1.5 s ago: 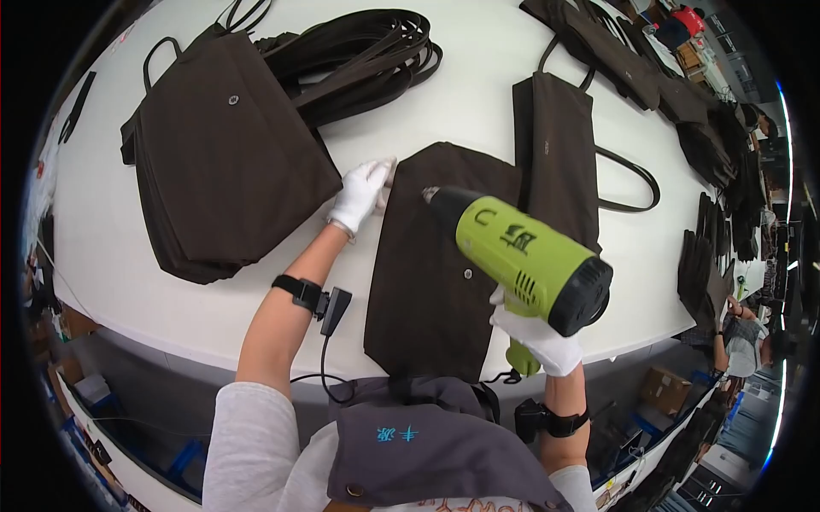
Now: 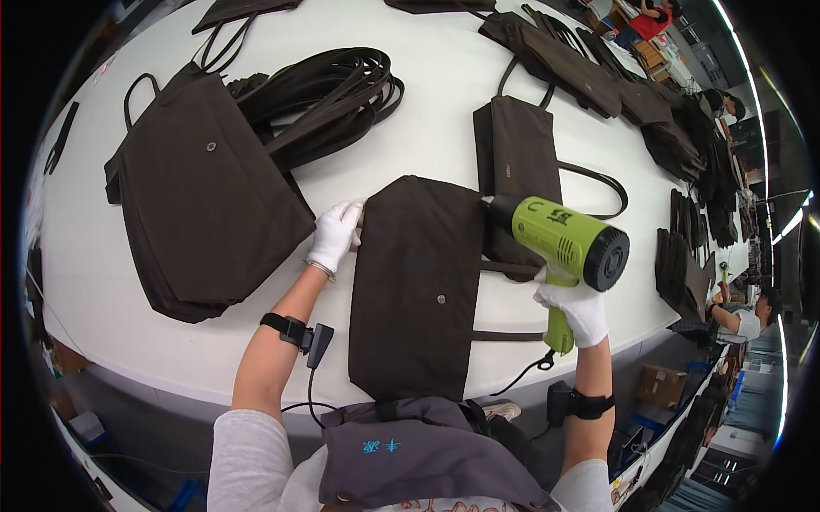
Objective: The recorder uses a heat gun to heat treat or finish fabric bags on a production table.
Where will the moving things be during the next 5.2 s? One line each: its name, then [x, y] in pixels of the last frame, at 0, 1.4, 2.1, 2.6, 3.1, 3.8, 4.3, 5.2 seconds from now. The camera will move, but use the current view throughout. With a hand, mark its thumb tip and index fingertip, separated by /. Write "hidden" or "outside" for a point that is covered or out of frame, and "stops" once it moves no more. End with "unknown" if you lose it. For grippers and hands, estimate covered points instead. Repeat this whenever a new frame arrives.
green and black heat gun: [559, 238] [514, 405] [565, 412] [484, 394] [455, 418] [483, 375] [474, 362] [513, 337]
dark brown tote bag: [416, 289] [415, 286] [377, 284] stops
left hand: [359, 204]/[364, 207] [481, 288]/[486, 279] [347, 281]/[383, 293] [380, 365]/[376, 351] [371, 333]/[371, 352] [385, 339]/[382, 301] [390, 252]/[391, 278] [430, 223]/[409, 232]
right hand: [540, 294]/[544, 272] [506, 450]/[519, 419] [517, 458]/[538, 428] [470, 443]/[478, 415] [460, 458]/[462, 432] [471, 426]/[478, 396] [463, 413]/[471, 383] [488, 383]/[491, 366]

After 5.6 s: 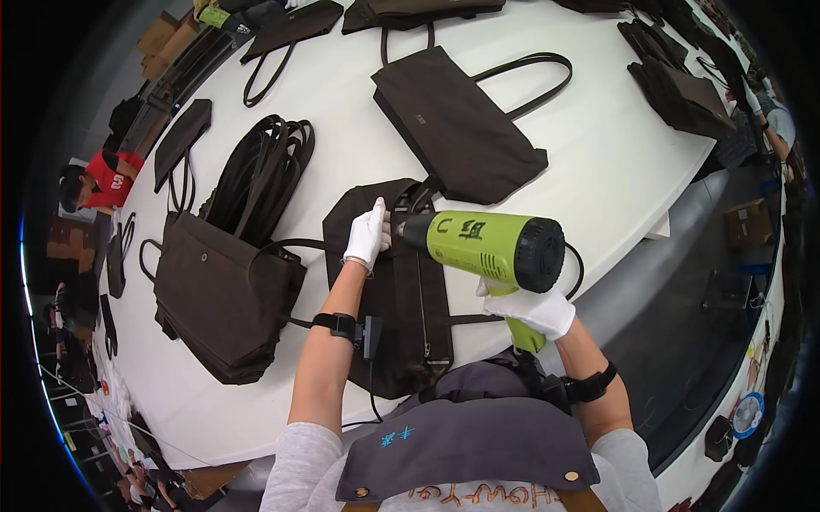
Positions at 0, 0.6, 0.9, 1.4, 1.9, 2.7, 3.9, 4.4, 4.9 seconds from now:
green and black heat gun: [482, 246] [508, 228] [520, 293] [534, 276] [517, 266] [511, 352] [625, 297] [704, 292] [487, 324]
left hand: [381, 197]/[390, 219] [393, 207]/[395, 224] [389, 206]/[391, 207] [446, 309]/[453, 278] [403, 365]/[403, 350] [389, 335]/[389, 322] [354, 237]/[354, 235] [365, 333]/[381, 322] [325, 289]/[335, 283]
right hand: [488, 302]/[483, 285] [515, 287]/[512, 272] [536, 344]/[529, 322] [537, 338]/[536, 313] [523, 325]/[520, 310] [530, 406]/[524, 368] [599, 364]/[609, 319] [658, 347]/[685, 307] [508, 378]/[497, 341]

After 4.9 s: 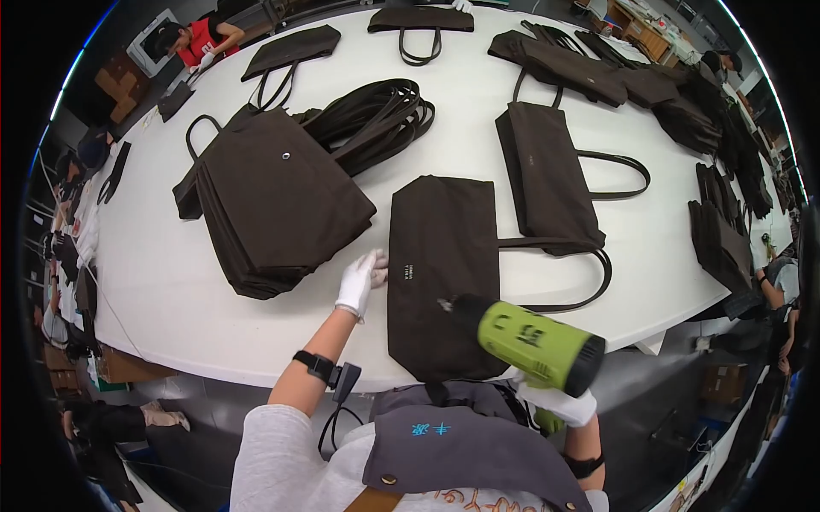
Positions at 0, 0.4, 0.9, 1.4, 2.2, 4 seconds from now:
green and black heat gun: [525, 342] [483, 274] [535, 219] [561, 224] [564, 221] [550, 347]
left hand: [374, 253]/[379, 253] [384, 224]/[382, 226] [447, 201]/[432, 181] [496, 235]/[484, 200] [508, 278]/[516, 260] [448, 386]/[460, 375]
right hand: [522, 395]/[527, 359] [490, 323]/[486, 304] [521, 273]/[526, 250] [542, 277]/[549, 258] [548, 274]/[552, 256] [548, 400]/[553, 361]

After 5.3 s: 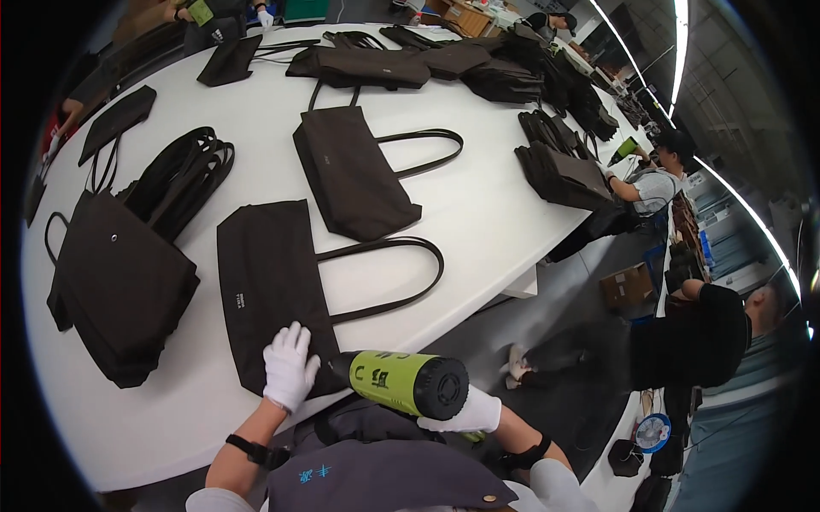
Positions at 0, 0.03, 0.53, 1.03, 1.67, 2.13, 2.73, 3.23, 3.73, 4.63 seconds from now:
green and black heat gun: [393, 380] [396, 379] [382, 369] [385, 363] [389, 367] [430, 369] [381, 363] [303, 366] [378, 328] [321, 272]
left hand: [313, 362]/[309, 338] [320, 369]/[317, 343] [307, 414]/[307, 407] [293, 398]/[302, 401] [252, 391]/[245, 379] [242, 382]/[246, 378] [242, 381]/[246, 377] [232, 370]/[242, 374] [239, 347]/[232, 335] [238, 343]/[235, 337]
right hand: [423, 426]/[413, 382] [424, 426]/[415, 381] [410, 416]/[399, 387] [409, 406]/[403, 391] [415, 418]/[403, 391] [452, 421]/[435, 389] [406, 411]/[390, 380] [342, 407]/[322, 376] [407, 366]/[394, 340] [345, 322]/[339, 307]

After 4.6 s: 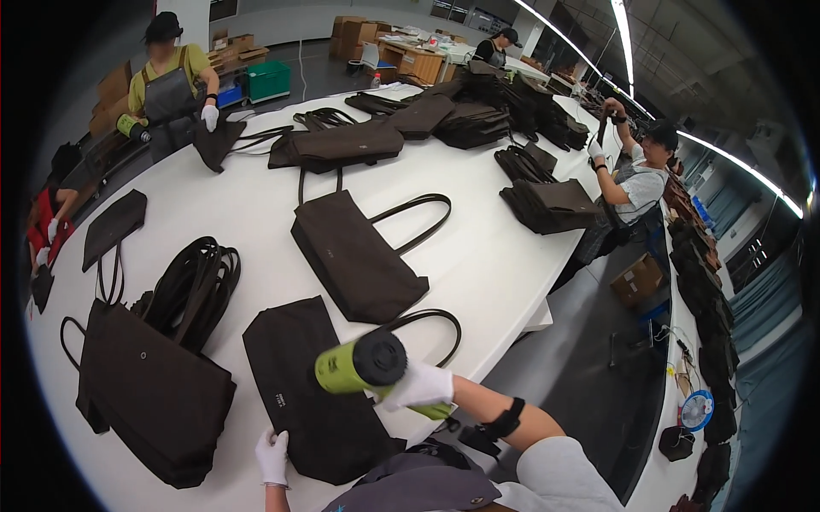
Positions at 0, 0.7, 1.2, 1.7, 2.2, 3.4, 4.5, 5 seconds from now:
green and black heat gun: [354, 366] [437, 432] [464, 447] [404, 453] [401, 379] [427, 401] [406, 395] [407, 407]
dark brown tote bag: [314, 389] [309, 390] [313, 390] [313, 388] [318, 386] [330, 387] stops
left hand: [284, 433]/[280, 428] [295, 450]/[282, 435] [295, 445]/[286, 435] [264, 451]/[266, 443] [361, 449]/[332, 424] [359, 492]/[356, 469] [365, 470]/[376, 450] [364, 470]/[375, 450]
right hand: [385, 404]/[377, 393] [466, 468]/[453, 454] [499, 476]/[475, 446] [449, 480]/[420, 455] [426, 426]/[410, 407] [464, 437]/[439, 412] [433, 438]/[414, 420] [435, 433]/[411, 423]

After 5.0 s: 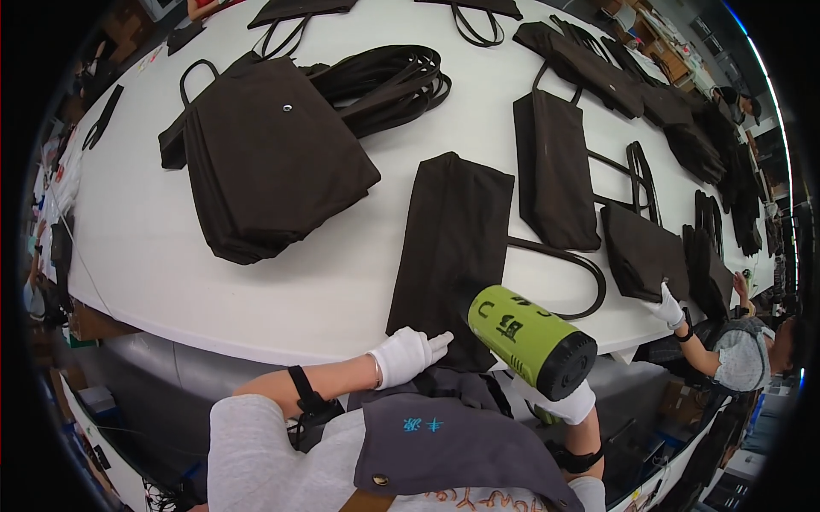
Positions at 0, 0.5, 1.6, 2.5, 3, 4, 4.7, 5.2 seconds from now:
green and black heat gun: [521, 335] [487, 357] [556, 371] [582, 325] [568, 259] [626, 306] [548, 265] [534, 340]
dark brown tote bag: [451, 256] [450, 250] [446, 259] [440, 259] [429, 253] [424, 254] [406, 257] [397, 255]
left hand: [416, 356]/[440, 346] [410, 370]/[424, 361] [412, 368]/[439, 355] [401, 331]/[420, 300] [487, 337]/[499, 307] [417, 261]/[430, 274] [376, 279]/[404, 282] [378, 285]/[344, 250]
right hand: [521, 376]/[515, 353] [504, 407]/[500, 362] [539, 424]/[545, 394] [554, 377]/[564, 348] [548, 308]/[551, 290] [601, 357]/[606, 328] [542, 320]/[536, 303] [543, 383]/[534, 363]

